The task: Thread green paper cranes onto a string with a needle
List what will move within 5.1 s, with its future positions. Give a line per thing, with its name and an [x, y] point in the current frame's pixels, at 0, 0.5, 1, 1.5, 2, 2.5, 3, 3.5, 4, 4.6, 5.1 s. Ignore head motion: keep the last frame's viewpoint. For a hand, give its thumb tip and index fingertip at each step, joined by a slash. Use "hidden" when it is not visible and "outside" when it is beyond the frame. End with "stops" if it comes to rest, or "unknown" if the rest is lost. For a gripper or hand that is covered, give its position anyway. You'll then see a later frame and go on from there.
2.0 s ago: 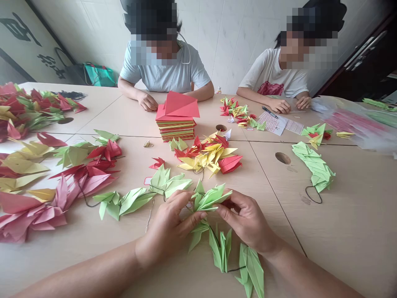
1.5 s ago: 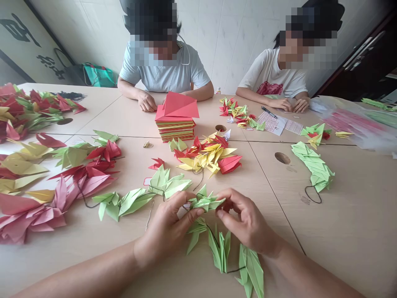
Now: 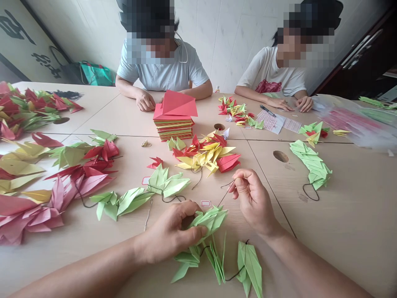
green paper cranes on a dark string: [214, 242] [208, 230] [211, 230] [216, 224] [218, 223] [217, 220] [216, 220] [219, 222] [218, 232] [214, 236] [221, 217]
left hand: [207, 230]/[202, 232] [203, 202]/[198, 205] [206, 212]/[197, 202] [208, 217]/[204, 188] [205, 217]/[208, 200] [188, 216]/[202, 206] [191, 211]/[200, 207] [198, 209]/[199, 197] [203, 209]/[197, 195] [207, 218]/[201, 203] [201, 216]/[204, 201]
right hand: [236, 178]/[234, 182] [227, 183]/[220, 178] [205, 205]/[202, 208] [217, 187]/[215, 195] [224, 183]/[220, 188] [219, 192]/[216, 197] [211, 216]/[211, 215] [219, 203]/[214, 202] [223, 215]/[207, 217] [221, 229]/[203, 228] [218, 193]/[216, 190]

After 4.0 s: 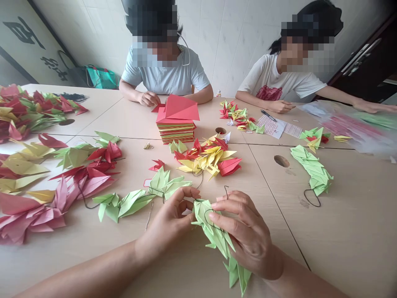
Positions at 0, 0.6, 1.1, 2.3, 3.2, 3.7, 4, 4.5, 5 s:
green paper cranes on a dark string: [218, 236] [215, 239] [222, 221] [211, 233] [205, 235] [202, 231] [204, 233] [203, 234] [205, 237]
left hand: [204, 213]/[198, 198] [207, 222]/[202, 206] [202, 219]/[205, 204] [210, 221]/[216, 223] [198, 225]/[206, 223] [199, 192]/[205, 218] [202, 199]/[210, 221] [205, 203]/[208, 227] [209, 213]/[217, 227]
right hand: [224, 219]/[208, 220] [222, 233]/[204, 232] [219, 197]/[217, 194] [208, 219]/[200, 223] [207, 216]/[199, 210] [211, 206]/[213, 218] [222, 199]/[224, 213] [227, 196]/[229, 210] [225, 202]/[226, 215]

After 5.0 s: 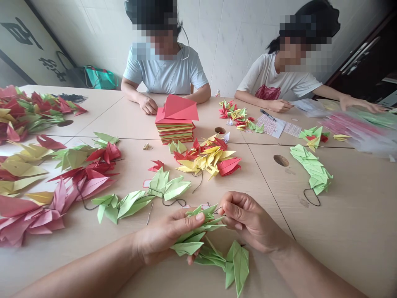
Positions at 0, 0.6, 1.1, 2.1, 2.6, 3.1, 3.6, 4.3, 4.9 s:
green paper cranes on a dark string: [205, 238] [203, 233] [203, 232] [204, 236] [204, 233] [217, 220] [216, 207] [219, 204] [218, 203]
left hand: [209, 214]/[217, 228] [206, 208]/[206, 236] [201, 203]/[204, 231] [200, 201]/[216, 206] [203, 209]/[213, 211] [194, 201]/[201, 200] [199, 220]/[204, 206] [208, 233]/[222, 224] [200, 223]/[202, 233]
right hand: [225, 203]/[225, 215] [229, 194]/[232, 206] [225, 196]/[213, 182] [205, 220]/[196, 219] [194, 235]/[191, 225] [216, 196]/[213, 197] [226, 187]/[222, 189] [225, 189]/[221, 190] [223, 189]/[221, 191]

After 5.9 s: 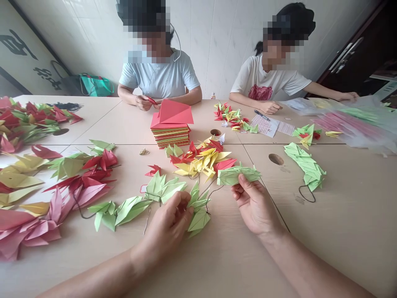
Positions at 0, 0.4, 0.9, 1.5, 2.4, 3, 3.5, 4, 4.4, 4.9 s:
green paper cranes on a dark string: [212, 199] [213, 197] [211, 197] [210, 197] [196, 232] [183, 239] [185, 237] [184, 239] stops
left hand: [191, 207]/[189, 210] [192, 209]/[189, 210] [188, 206]/[190, 204] [193, 208]/[193, 208] [208, 232]/[211, 202] [195, 200]/[200, 220] [198, 203]/[206, 225] [198, 204]/[204, 219] [200, 207]/[204, 221] [200, 207]/[204, 224]
right hand: [239, 174]/[238, 177] [238, 175]/[235, 173] [230, 178]/[236, 180] [225, 186]/[228, 193] [200, 223]/[200, 225] [206, 219]/[210, 228] [210, 208]/[217, 219] [214, 203]/[221, 213] [220, 196]/[222, 208] [224, 192]/[226, 202]

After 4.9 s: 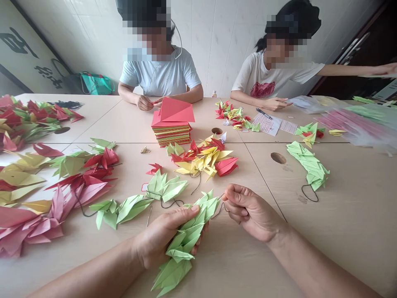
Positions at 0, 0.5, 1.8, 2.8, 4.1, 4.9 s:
green paper cranes on a dark string: [185, 239] [185, 238] [191, 243] [201, 210] [198, 223] [195, 216]
left hand: [201, 206]/[205, 223] [197, 200]/[205, 216] [190, 195]/[192, 180] [191, 237]/[186, 220] [183, 255]/[183, 227] [187, 233]/[180, 217]
right hand: [226, 190]/[228, 201] [230, 175]/[229, 182] [191, 234]/[184, 221] [206, 201]/[203, 191] [198, 213]/[197, 199] [198, 212]/[197, 199]

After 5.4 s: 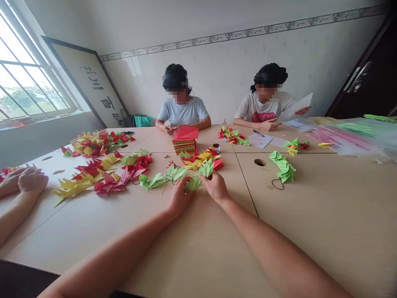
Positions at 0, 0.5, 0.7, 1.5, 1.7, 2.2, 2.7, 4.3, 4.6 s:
green paper cranes on a dark string: [200, 176] [200, 175] [200, 174] [197, 178] [191, 183] [187, 187] [187, 188] [187, 182] [189, 184]
left hand: [193, 192]/[193, 180] [195, 183]/[195, 175] [196, 184]/[195, 174] [198, 189]/[193, 184] [196, 189]/[198, 182] [192, 181]/[195, 188] [188, 173]/[195, 188] unknown
right hand: [199, 173]/[200, 173] [195, 174]/[196, 174] [195, 173]/[197, 174] [205, 164]/[199, 172] [200, 167]/[192, 173] [195, 170]/[188, 176] [193, 171]/[187, 175] [191, 171]/[187, 178] [192, 168]/[190, 180]

